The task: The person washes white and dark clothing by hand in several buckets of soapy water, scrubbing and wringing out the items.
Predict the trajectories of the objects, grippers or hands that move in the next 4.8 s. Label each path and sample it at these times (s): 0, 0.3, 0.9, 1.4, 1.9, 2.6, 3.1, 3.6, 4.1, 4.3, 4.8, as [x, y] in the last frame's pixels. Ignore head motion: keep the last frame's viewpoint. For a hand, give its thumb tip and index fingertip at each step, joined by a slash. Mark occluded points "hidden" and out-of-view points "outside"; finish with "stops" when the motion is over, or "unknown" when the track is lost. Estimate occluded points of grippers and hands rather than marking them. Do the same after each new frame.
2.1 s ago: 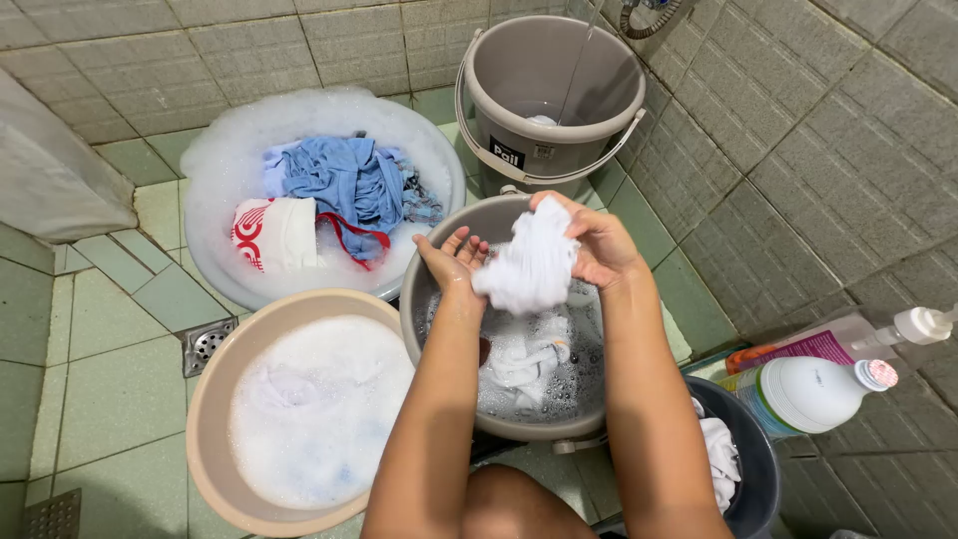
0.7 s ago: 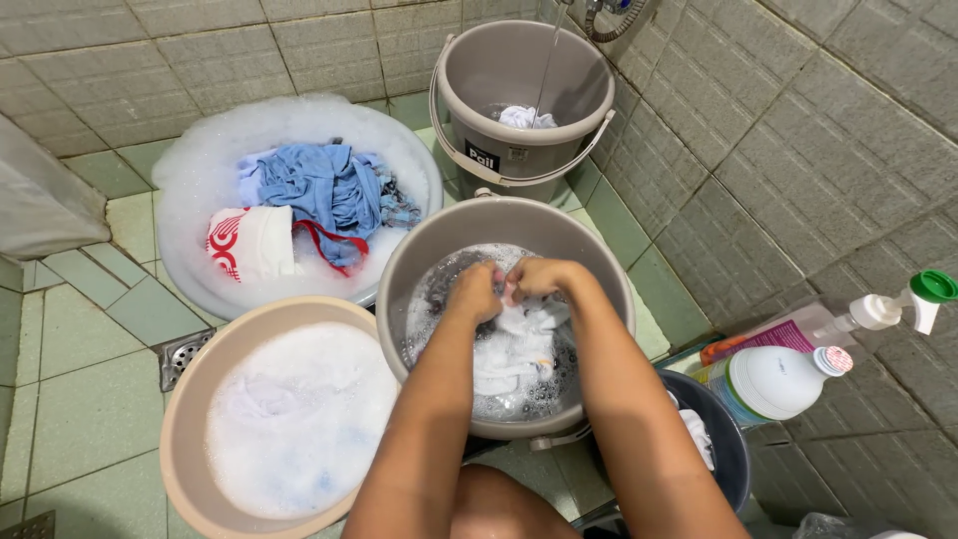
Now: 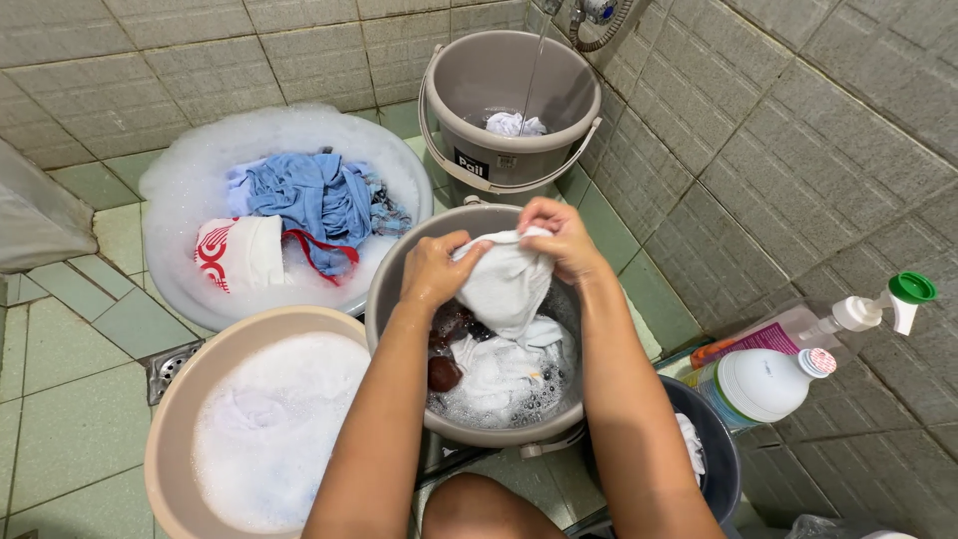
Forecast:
white cloth: [506, 279] [492, 301] [491, 293] [504, 270] [483, 308] [501, 274] [486, 301] [477, 253] [462, 279] [457, 278] [467, 263]
left hand: [485, 250]/[469, 254] [483, 319]/[471, 321] [488, 299]/[487, 296] [497, 282]/[493, 272] [478, 346]/[470, 333] [468, 262]/[459, 252] [491, 326]/[482, 327] [428, 201]/[444, 202] [470, 239]/[491, 249] [477, 233]/[489, 255] [464, 228]/[476, 245]
right hand: [516, 247]/[518, 229] [516, 318]/[512, 315] [511, 331]/[509, 321] [516, 210]/[513, 215] [508, 320]/[507, 315] [528, 223]/[530, 231] [506, 320]/[490, 311] [502, 246]/[488, 241] [403, 314]/[442, 301] [417, 293]/[444, 301] [449, 249]/[460, 257]

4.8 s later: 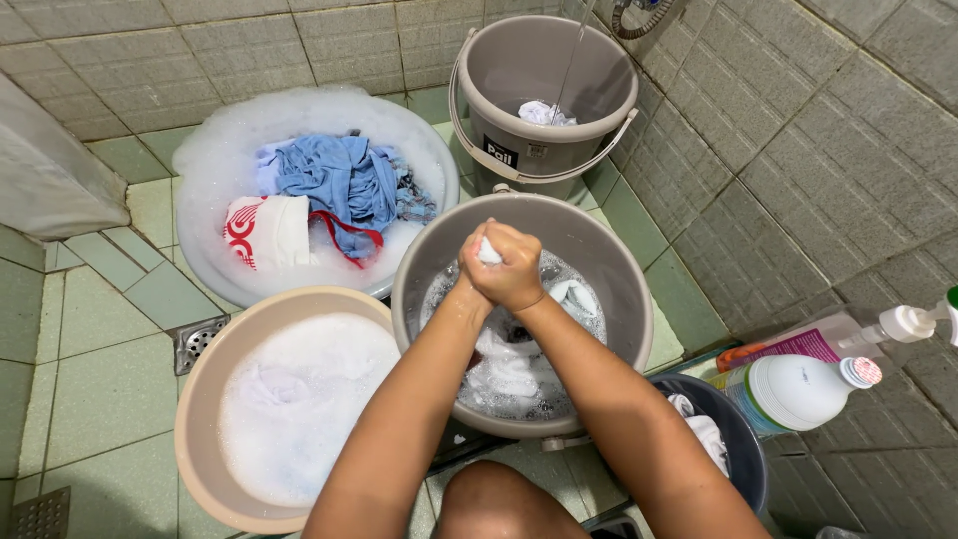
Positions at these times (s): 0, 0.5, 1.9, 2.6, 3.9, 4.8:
white cloth: [489, 255] [481, 262] [548, 111] stops
pink and white sock: hidden hidden [516, 271] [514, 291] [479, 306] [502, 298]
left hand: [484, 219]/[496, 237] [492, 221]/[509, 243] [487, 217]/[499, 238] [503, 264]/[498, 260] [466, 359]/[459, 352] [486, 318]/[478, 302]
right hand: [473, 239]/[483, 247] [460, 253]/[478, 263] [571, 172]/[565, 172] [513, 292]/[513, 287] [499, 317]/[496, 314] [521, 286]/[520, 295]

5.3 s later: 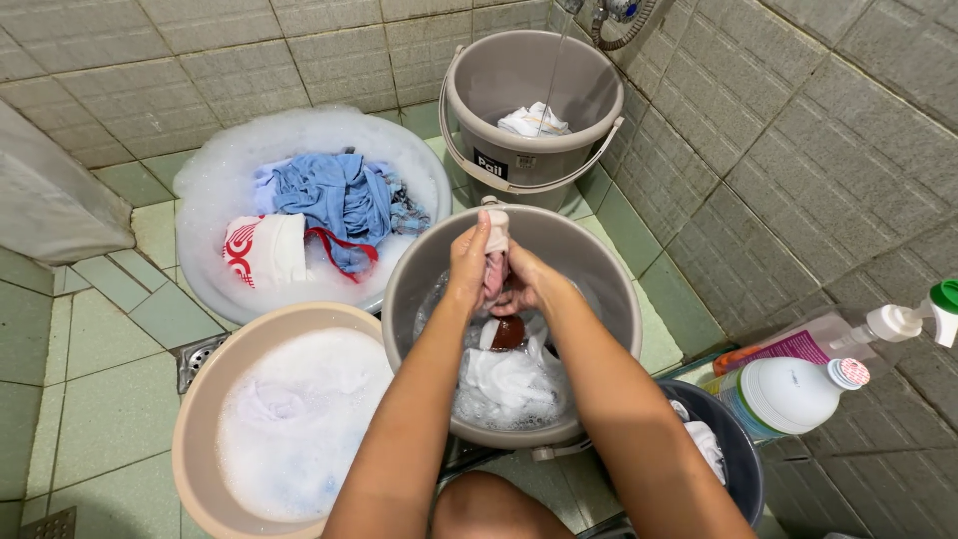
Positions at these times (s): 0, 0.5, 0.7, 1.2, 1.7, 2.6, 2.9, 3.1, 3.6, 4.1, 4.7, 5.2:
pink and white sock: [495, 255] [478, 251] [487, 268] [485, 281] [475, 275] [475, 268] [475, 264] [489, 283] [492, 286] [489, 283] [474, 268] [489, 238]
left hand: [483, 218]/[502, 235] [465, 231]/[477, 246] [481, 252]/[487, 260] [472, 266]/[461, 273] [483, 236]/[489, 247] [486, 233]/[491, 248] [474, 236]/[496, 251] [479, 256]/[464, 278] [462, 273]/[457, 281] [471, 257]/[491, 268] [462, 241]/[488, 247] [436, 213]/[481, 222]
right hand: [504, 234]/[486, 268] [460, 246]/[466, 257] [494, 239]/[502, 253] [499, 277]/[503, 285] [466, 240]/[473, 250] [445, 253]/[465, 265] [468, 241]/[476, 255] [493, 245]/[505, 268] [507, 271]/[506, 291] [500, 245]/[494, 251] [455, 242]/[471, 261] [473, 245]/[477, 215]

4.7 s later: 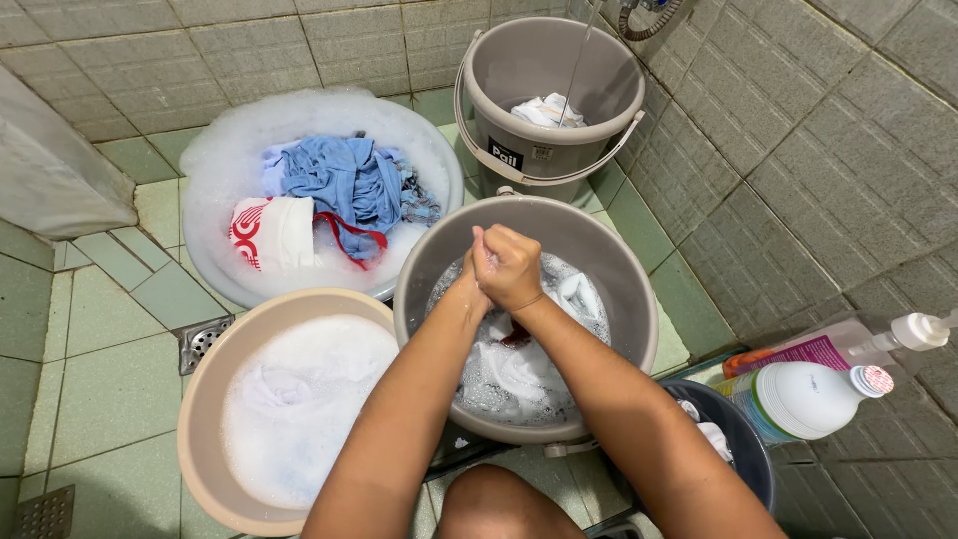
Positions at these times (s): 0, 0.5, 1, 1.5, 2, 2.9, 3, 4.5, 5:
pink and white sock: [488, 259] [506, 230] [545, 189] [553, 114] stops
brown and white sock: [515, 332] [515, 332] [515, 332] [512, 321] [506, 297] [509, 288] [512, 300] [521, 309] [523, 228]
left hand: [476, 231]/[503, 238] [454, 201]/[499, 212] [479, 221]/[500, 260] [492, 324]/[493, 307] [487, 288]/[479, 274] [491, 278]/[482, 270] [489, 267]/[484, 270] [496, 296]/[495, 284] [489, 232]/[502, 254]
right hand: [477, 231]/[492, 252] [495, 235]/[499, 205] [561, 180]/[548, 174] [526, 266]/[517, 265] [512, 285]/[523, 294] [503, 284]/[512, 280] [503, 289]/[516, 284] [515, 288]/[515, 283] [549, 209]/[532, 202]

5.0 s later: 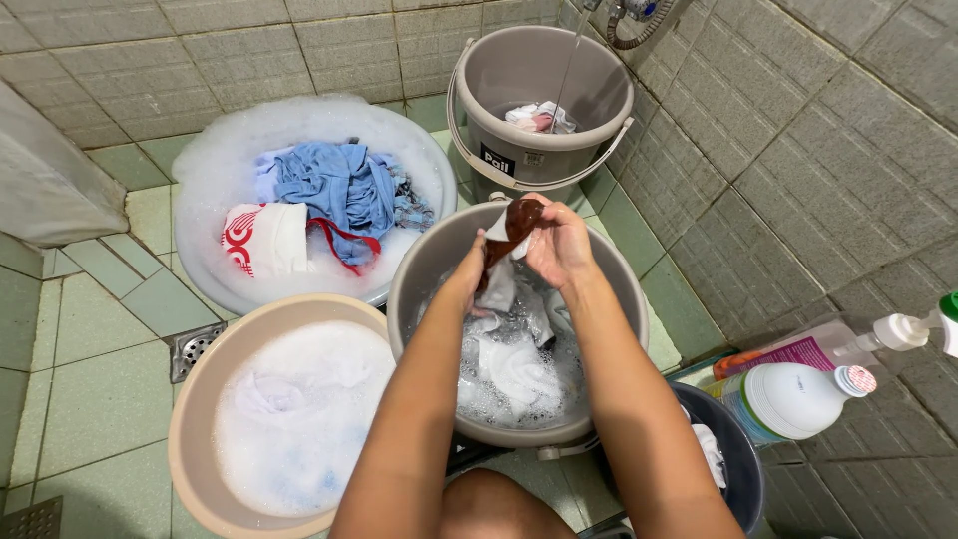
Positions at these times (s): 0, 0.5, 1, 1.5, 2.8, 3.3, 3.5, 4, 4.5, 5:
brown and white sock: [510, 235] [481, 254] [498, 304] [493, 266] [479, 273] [497, 280] [499, 306] [488, 265] [499, 269] [495, 258]
left hand: [483, 238]/[496, 259] [485, 245]/[493, 262] [478, 285]/[465, 282] [481, 240]/[499, 251] [480, 240]/[497, 248] [494, 261]/[482, 264] [481, 305]/[464, 275] [494, 242]/[509, 249] [486, 256]/[473, 256] [480, 232]/[503, 249]
right hand: [541, 216]/[524, 208] [480, 248]/[489, 257] [509, 293]/[506, 285] [456, 257]/[469, 280] [469, 244]/[478, 265] [512, 250]/[526, 269] [510, 290]/[522, 288] [490, 251]/[492, 259] [511, 247]/[518, 253] [503, 219]/[497, 231]

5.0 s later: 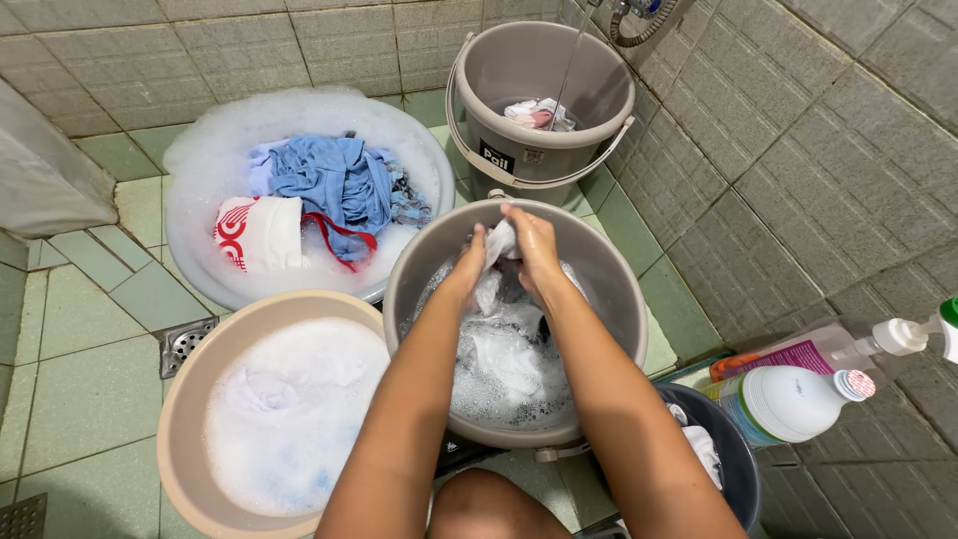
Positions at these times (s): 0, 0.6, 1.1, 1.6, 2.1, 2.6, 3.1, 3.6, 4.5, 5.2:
brown and white sock: [497, 252] [483, 264] [499, 244] [546, 175] [539, 117] stops
white sock with black toe: hidden hidden [538, 324] [538, 324] [538, 324] [510, 286] [513, 273] [530, 277] [557, 285] [557, 285]
white garment with orange mark: [506, 361] [506, 361] [506, 361] [506, 361] [506, 361] [500, 359] [493, 338] [500, 334] [515, 325] [503, 337]
left hand: [482, 225]/[504, 243] [487, 228]/[495, 239] [464, 219]/[482, 226] [462, 226]/[490, 260] [482, 317]/[485, 289] [475, 298]/[473, 294] [463, 211]/[469, 206] [491, 285]/[473, 261] [472, 233]/[486, 231] [481, 315]/[470, 319]
right hand: [506, 212]/[499, 225] [467, 241]/[483, 256] [497, 219]/[506, 191] [591, 165]/[564, 161] [516, 243]/[512, 254] [513, 275]/[506, 267] [517, 283]/[513, 252] [504, 314]/[509, 293] [510, 266]/[520, 261] [495, 328]/[501, 315]

